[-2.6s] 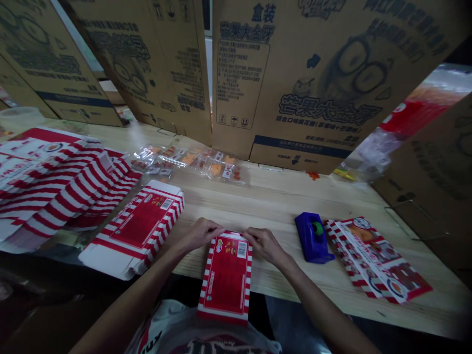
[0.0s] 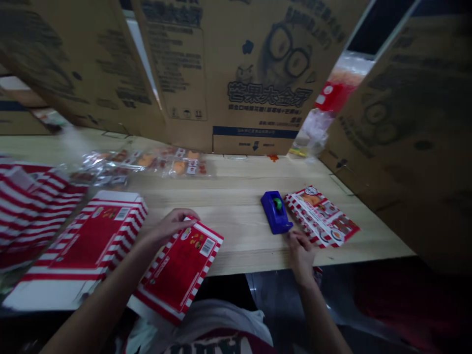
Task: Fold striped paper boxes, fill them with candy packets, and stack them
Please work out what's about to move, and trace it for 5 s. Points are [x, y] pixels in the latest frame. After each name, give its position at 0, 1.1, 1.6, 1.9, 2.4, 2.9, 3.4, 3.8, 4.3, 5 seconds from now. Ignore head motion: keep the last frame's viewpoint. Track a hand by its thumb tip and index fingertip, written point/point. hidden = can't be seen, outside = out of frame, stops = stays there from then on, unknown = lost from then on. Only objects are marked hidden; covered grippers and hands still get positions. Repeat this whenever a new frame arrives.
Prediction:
red striped paper box: [179, 270] [179, 266] [202, 242] [200, 242] [185, 247] [170, 257] [171, 254] [174, 245] [177, 243] [174, 240]
clear candy packet: [185, 154] [185, 154] [185, 154] [185, 159] [227, 165] [230, 207] [226, 214] [231, 224] [226, 220] hidden
left hand: [198, 223]/[197, 221] [183, 216]/[185, 212] [185, 251]/[184, 227] [199, 265]/[210, 228] [195, 269]/[195, 227] [188, 263]/[177, 232] [189, 260]/[175, 231] [192, 253]/[182, 220] [195, 256]/[185, 222] [197, 244]/[176, 215]

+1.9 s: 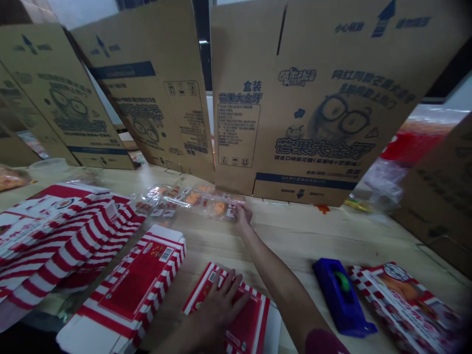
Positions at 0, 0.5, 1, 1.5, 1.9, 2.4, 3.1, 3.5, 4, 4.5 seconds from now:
red striped paper box: [235, 313] [218, 316] [201, 327] [202, 322] [208, 310] [211, 307] [210, 304] outside outside outside
clear candy packet: [226, 201] [271, 215] [273, 270] [267, 277] [275, 296] [267, 287] hidden hidden hidden hidden
left hand: [232, 352]/[248, 294] outside/[231, 288] [221, 345]/[212, 291] [222, 341]/[210, 288] [226, 329]/[220, 278] [230, 336]/[222, 279] [234, 318]/[215, 269] [231, 315]/[225, 279] [229, 320]/[226, 325] [228, 322]/[230, 316]
right hand: [229, 203]/[230, 201] [277, 204]/[280, 204] [249, 274]/[246, 277] [257, 250]/[259, 253] [251, 278]/[240, 268] [278, 262]/[273, 264] [257, 304]/[265, 301] [266, 310]/[274, 298] [266, 329]/[269, 342] [264, 328]/[264, 332]

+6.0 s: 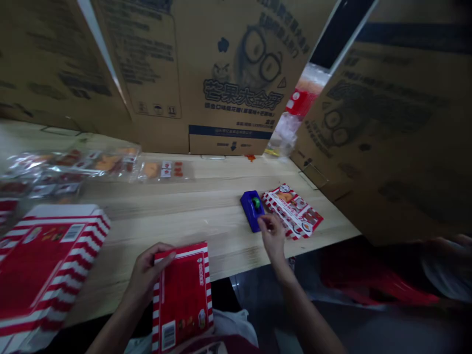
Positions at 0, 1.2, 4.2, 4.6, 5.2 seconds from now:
red striped paper box: [183, 297] [194, 293] hidden [291, 208] [291, 208]
red striped paper box: [37, 267] [37, 267] [181, 223] [182, 238] [179, 278]
left hand: [176, 253]/[173, 253] [187, 256]/[182, 260] [167, 248]/[165, 229] [168, 266]/[176, 255] [165, 255]/[163, 232]
right hand: [256, 221]/[256, 221] [215, 247]/[221, 248] unknown

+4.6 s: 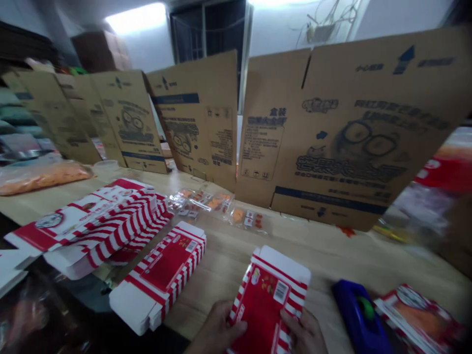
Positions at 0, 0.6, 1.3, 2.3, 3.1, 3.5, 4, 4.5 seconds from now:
red striped paper box: [267, 305] outside outside outside outside outside outside outside
left hand: [252, 330]/[256, 322] [247, 313]/[246, 284] [247, 297]/[244, 296] [242, 299]/[243, 304] [245, 305]/[244, 310] [247, 314]/[251, 309] [251, 286]/[247, 282] [258, 289]/[250, 284]
right hand: [285, 317]/[278, 309] [283, 321]/[284, 302] [279, 309]/[281, 315] [275, 306]/[265, 314] [279, 314]/[280, 319] [280, 327]/[275, 324] outside [392, 351]/outside

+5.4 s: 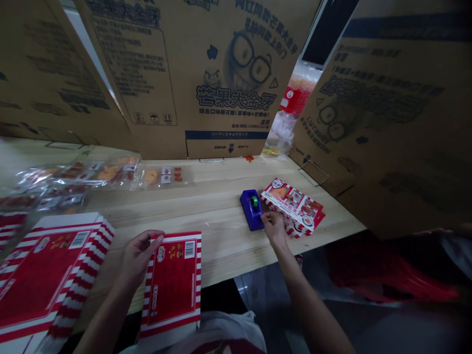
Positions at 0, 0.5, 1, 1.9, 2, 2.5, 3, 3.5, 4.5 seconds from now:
red striped paper box: [173, 283] [174, 283] [148, 293] [155, 296] [164, 277] [175, 257] [171, 264] [161, 247] [168, 247]
clear candy packet: [164, 176] [164, 176] [164, 176] [164, 176] [164, 176] [164, 176] [180, 180] [226, 227] [213, 225]
left hand: [165, 238]/[162, 235] [166, 236]/[161, 234] [169, 233]/[168, 234] [153, 236]/[155, 236] [131, 234]/[133, 234] [183, 265]/[196, 249] [173, 289]/[184, 238] [177, 258]/[167, 220] [182, 266]/[175, 226]
right hand: [262, 213]/[264, 218] [266, 226]/[264, 230] [245, 235]/[246, 238] [178, 234]/[178, 238] [177, 215]/[178, 218] [156, 188]/[145, 180] [180, 178]/[178, 179] [216, 208]/[204, 203] [219, 216]/[219, 209]

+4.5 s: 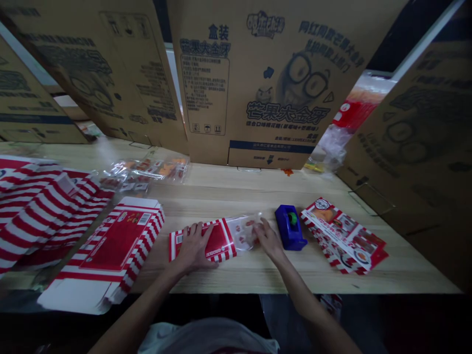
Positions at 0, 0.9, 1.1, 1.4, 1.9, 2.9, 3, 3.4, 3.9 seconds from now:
red striped paper box: [204, 243] [214, 281] [216, 289] [213, 295] [213, 291] [210, 298] stops
left hand: [214, 264]/[212, 224] [207, 257]/[200, 230] [208, 268]/[204, 239] [210, 269]/[203, 258] [206, 256]/[206, 246] [198, 256]/[202, 258] [198, 255]/[202, 259] [199, 252]/[201, 255] [205, 261]/[208, 254]
right hand: [254, 225]/[254, 218] [239, 251]/[244, 236] [236, 257]/[239, 241] [234, 258]/[234, 257] [231, 255]/[230, 244] [226, 252]/[224, 257] [223, 255]/[224, 257] [223, 250]/[227, 253] [229, 258]/[228, 261]

